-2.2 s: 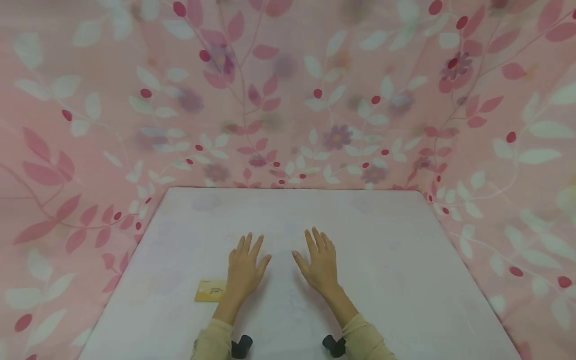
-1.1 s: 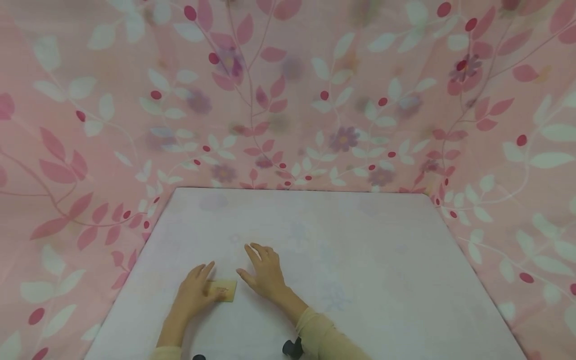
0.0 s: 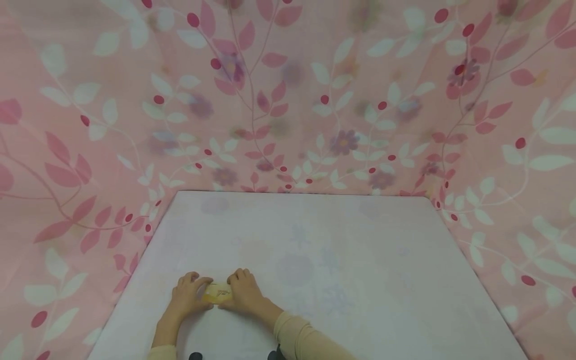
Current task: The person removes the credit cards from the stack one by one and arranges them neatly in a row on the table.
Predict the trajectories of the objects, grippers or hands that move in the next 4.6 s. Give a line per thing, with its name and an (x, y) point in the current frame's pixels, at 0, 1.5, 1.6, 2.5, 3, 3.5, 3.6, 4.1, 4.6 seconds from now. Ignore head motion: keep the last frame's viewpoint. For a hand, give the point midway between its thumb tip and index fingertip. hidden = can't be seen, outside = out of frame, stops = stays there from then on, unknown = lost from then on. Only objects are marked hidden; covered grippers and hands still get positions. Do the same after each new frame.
yellow credit card: (218, 293) (220, 282) (223, 275) (257, 248) (274, 241) (288, 241) (292, 240) (311, 240) (329, 243)
left hand: (209, 296) (208, 283) (211, 275) (244, 249) (260, 242) (276, 242) (279, 241) (297, 240) (317, 243)
right hand: (220, 297) (223, 283) (226, 277) (260, 252) (277, 244) (291, 242) (295, 241) (313, 241) (333, 244)

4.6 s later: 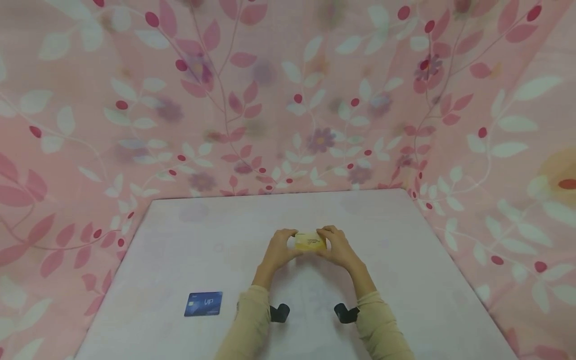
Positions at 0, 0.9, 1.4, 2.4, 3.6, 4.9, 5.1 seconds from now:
yellow credit card: (311, 242) (349, 251) (355, 261) stops
left hand: (299, 243) (336, 253) (343, 263) (346, 265) (342, 263) (314, 266) (305, 265)
right hand: (314, 243) (354, 253) (360, 262) (363, 267) (364, 264) (340, 264) (329, 267)

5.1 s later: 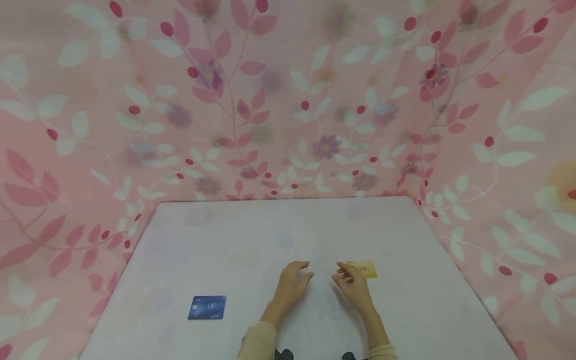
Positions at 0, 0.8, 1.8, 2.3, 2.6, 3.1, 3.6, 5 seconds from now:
left hand: (309, 270) (274, 275) (221, 292) (202, 301) (196, 306) (202, 306) (200, 310) (201, 311)
right hand: (334, 273) (297, 282) (254, 288) (236, 292) (222, 301) (215, 308) stops

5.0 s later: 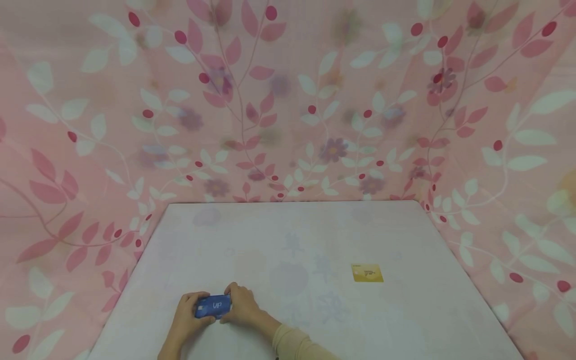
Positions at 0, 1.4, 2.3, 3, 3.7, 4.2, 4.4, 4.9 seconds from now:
blue VIP credit card: (213, 306) (223, 292) (248, 278) (269, 266) (289, 262) (304, 263) (309, 263) (321, 266)
left hand: (208, 309) (213, 297) (236, 283) (257, 271) (277, 265) (293, 266) (298, 266) (310, 268)
right hand: (219, 310) (231, 292) (255, 278) (276, 266) (296, 262) (311, 264) (316, 265) (328, 267)

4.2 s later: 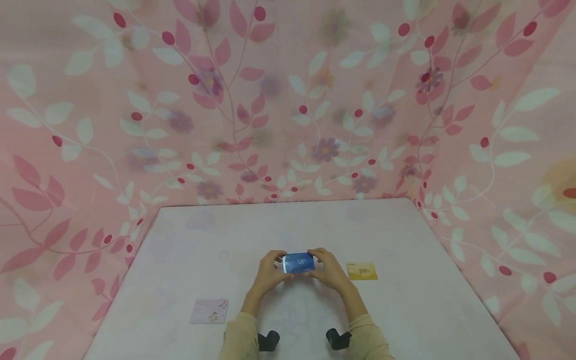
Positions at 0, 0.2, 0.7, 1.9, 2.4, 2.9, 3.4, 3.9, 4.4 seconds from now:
blue VIP credit card: (298, 263) (303, 263) (315, 266) (327, 274) stops
left hand: (288, 266) (293, 267) (305, 268) (315, 276) (317, 277) stops
right hand: (305, 264) (310, 264) (323, 266) (334, 275) (336, 277) stops

